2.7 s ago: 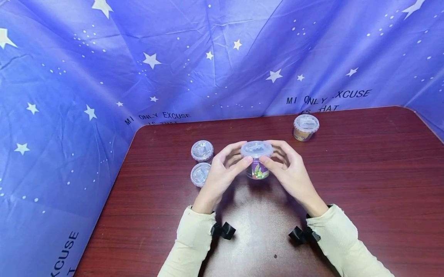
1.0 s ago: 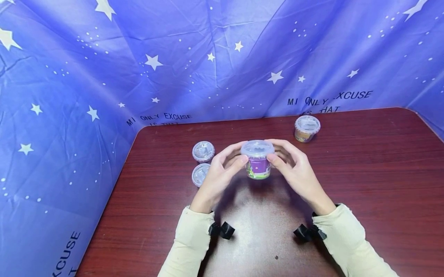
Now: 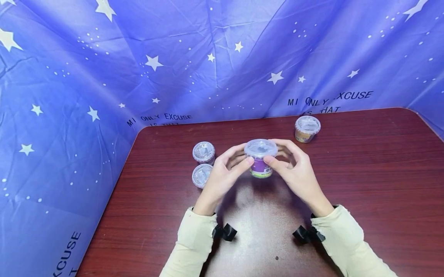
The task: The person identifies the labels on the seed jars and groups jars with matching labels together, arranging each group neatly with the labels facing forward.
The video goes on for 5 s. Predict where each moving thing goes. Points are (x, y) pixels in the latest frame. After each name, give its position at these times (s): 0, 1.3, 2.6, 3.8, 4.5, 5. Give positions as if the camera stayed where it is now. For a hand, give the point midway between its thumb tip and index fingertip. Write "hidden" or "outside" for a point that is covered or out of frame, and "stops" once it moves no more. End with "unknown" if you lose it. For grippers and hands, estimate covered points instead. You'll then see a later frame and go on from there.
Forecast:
seed jar with purple label: (261, 158) (257, 159) (257, 159) (249, 156) (245, 149) (244, 152)
left hand: (255, 153) (251, 150) (250, 150) (243, 148) (240, 143) (239, 146)
right hand: (271, 150) (269, 149) (270, 150) (260, 148) (255, 143) (254, 146)

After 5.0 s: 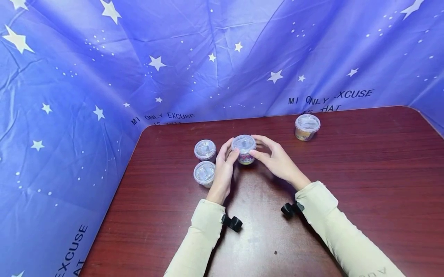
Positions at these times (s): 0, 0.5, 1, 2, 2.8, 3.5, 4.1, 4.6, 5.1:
left hand: (239, 144) (237, 147) (235, 147) (237, 141) (265, 141) (279, 142) (290, 138) (297, 130) (301, 125)
right hand: (254, 144) (251, 146) (249, 148) (250, 144) (275, 138) (296, 140) (317, 135) (324, 130) (325, 125)

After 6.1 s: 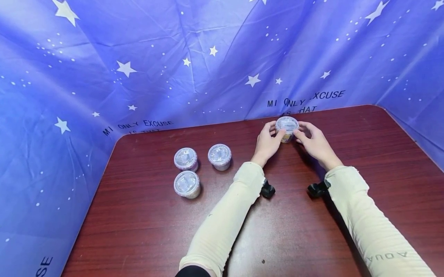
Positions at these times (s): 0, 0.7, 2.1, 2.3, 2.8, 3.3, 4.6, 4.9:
seed jar with yellow label: (287, 129) (285, 127) (269, 136) (265, 139) (254, 148) (245, 160) (238, 169) (239, 171)
left hand: (284, 125) (283, 121) (265, 126) (261, 130) (250, 140) (239, 151) (232, 161) (235, 162)
right hand: (300, 126) (299, 122) (285, 127) (281, 131) (272, 139) (261, 151) (251, 160) (248, 162)

